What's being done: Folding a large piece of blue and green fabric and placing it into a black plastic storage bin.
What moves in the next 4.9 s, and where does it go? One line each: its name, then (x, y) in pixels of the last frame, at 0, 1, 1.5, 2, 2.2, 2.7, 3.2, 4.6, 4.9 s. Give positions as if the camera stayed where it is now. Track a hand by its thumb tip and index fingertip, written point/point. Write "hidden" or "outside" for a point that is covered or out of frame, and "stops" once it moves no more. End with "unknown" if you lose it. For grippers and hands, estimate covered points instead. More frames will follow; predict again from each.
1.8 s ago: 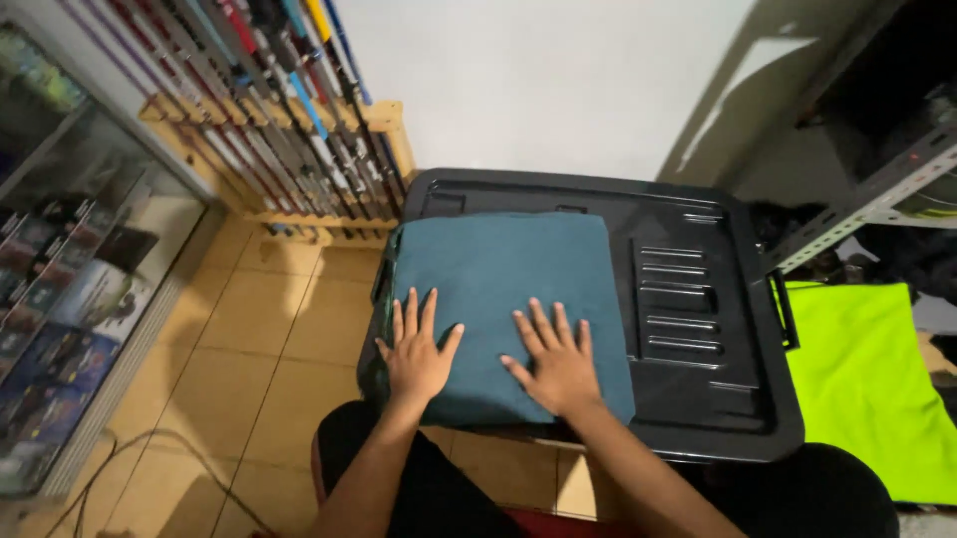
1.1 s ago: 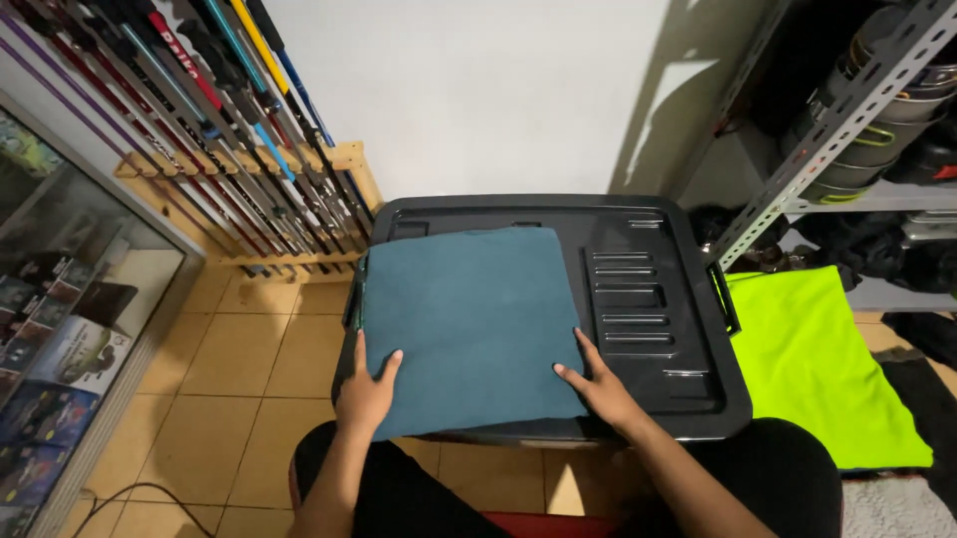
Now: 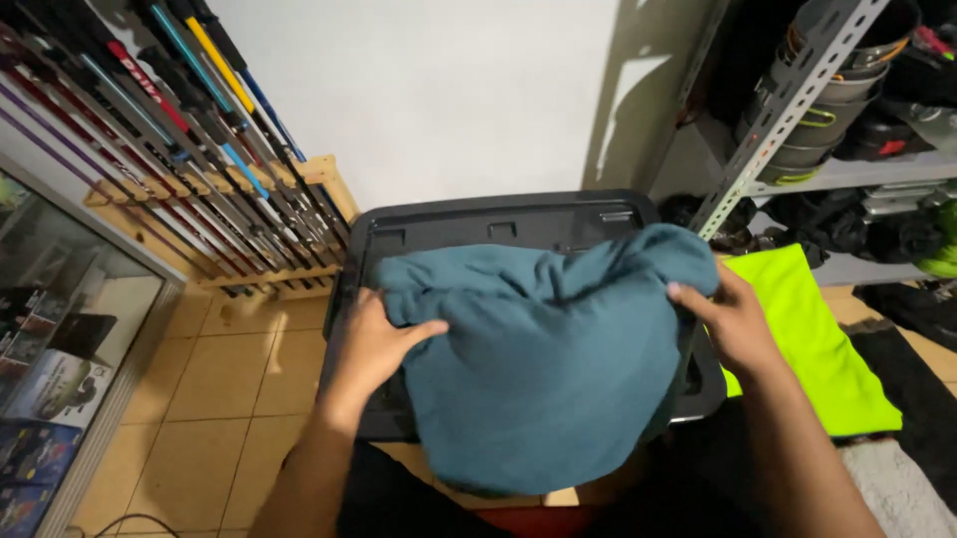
folded teal-blue fabric: (541, 356) (535, 304) (531, 299) (516, 309) (513, 313) (515, 314) (523, 314) (877, 439) (888, 435)
left hand: (444, 335)/(404, 284) (503, 307)/(496, 270) (530, 385)/(526, 332) (413, 395)/(418, 385) (436, 394)/(426, 398) (454, 317)/(430, 322) (405, 332)/(430, 312) (789, 377)/(811, 347) (783, 378)/(808, 349)
right hand: (665, 292)/(673, 269) (541, 341)/(549, 308) (524, 388)/(525, 335) (567, 387)/(576, 324) (599, 348)/(593, 329) (610, 295)/(622, 297) (650, 308)/(642, 295) (902, 528)/outside (820, 439)/(823, 396)

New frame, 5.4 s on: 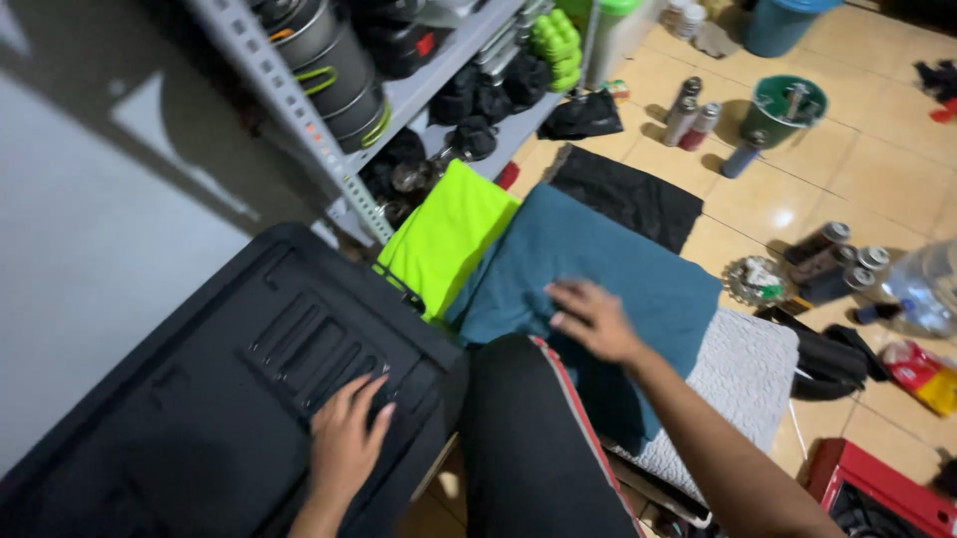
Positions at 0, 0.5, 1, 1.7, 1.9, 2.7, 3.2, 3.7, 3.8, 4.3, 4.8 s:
black storage bin latch handle: (399, 287) (399, 287) (399, 287) (399, 287) (399, 287) (383, 272) (381, 262) (375, 273) (375, 272) (379, 287) (379, 287)
left hand: (388, 409)/(383, 379) outside/(318, 520) outside outside outside outside outside outside outside outside outside
right hand: (556, 320)/(547, 290) (544, 338)/(532, 293) (396, 369)/(409, 310) (404, 343)/(441, 321) (399, 345)/(440, 326) (374, 278)/(412, 260) (383, 270)/(398, 269) (376, 278)/(394, 278) (376, 278)/(396, 278) (357, 329)/(372, 276) (344, 437)/(330, 408)

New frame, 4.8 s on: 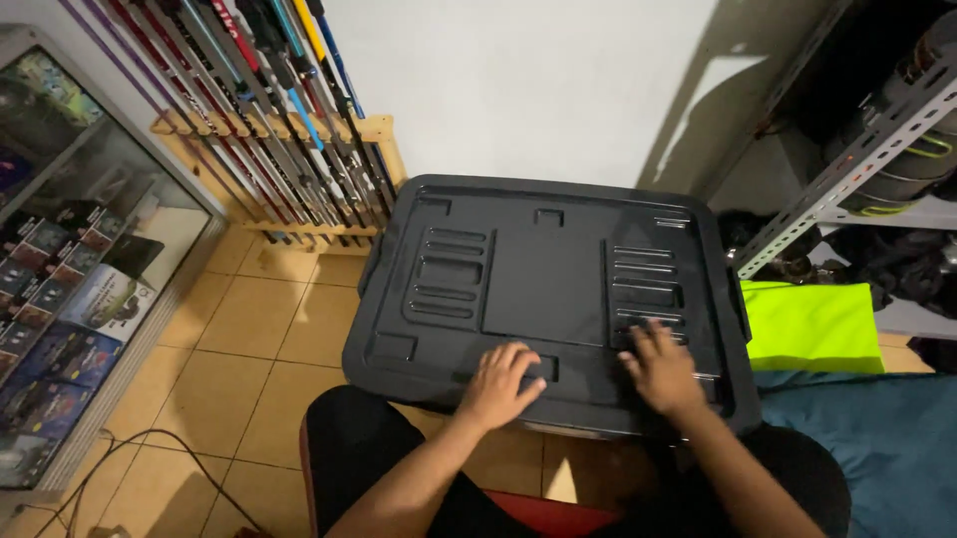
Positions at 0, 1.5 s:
left hand: (543, 385)/(538, 361) (575, 319)/(588, 315)
right hand: (625, 355)/(634, 330) (575, 373)/(581, 347)

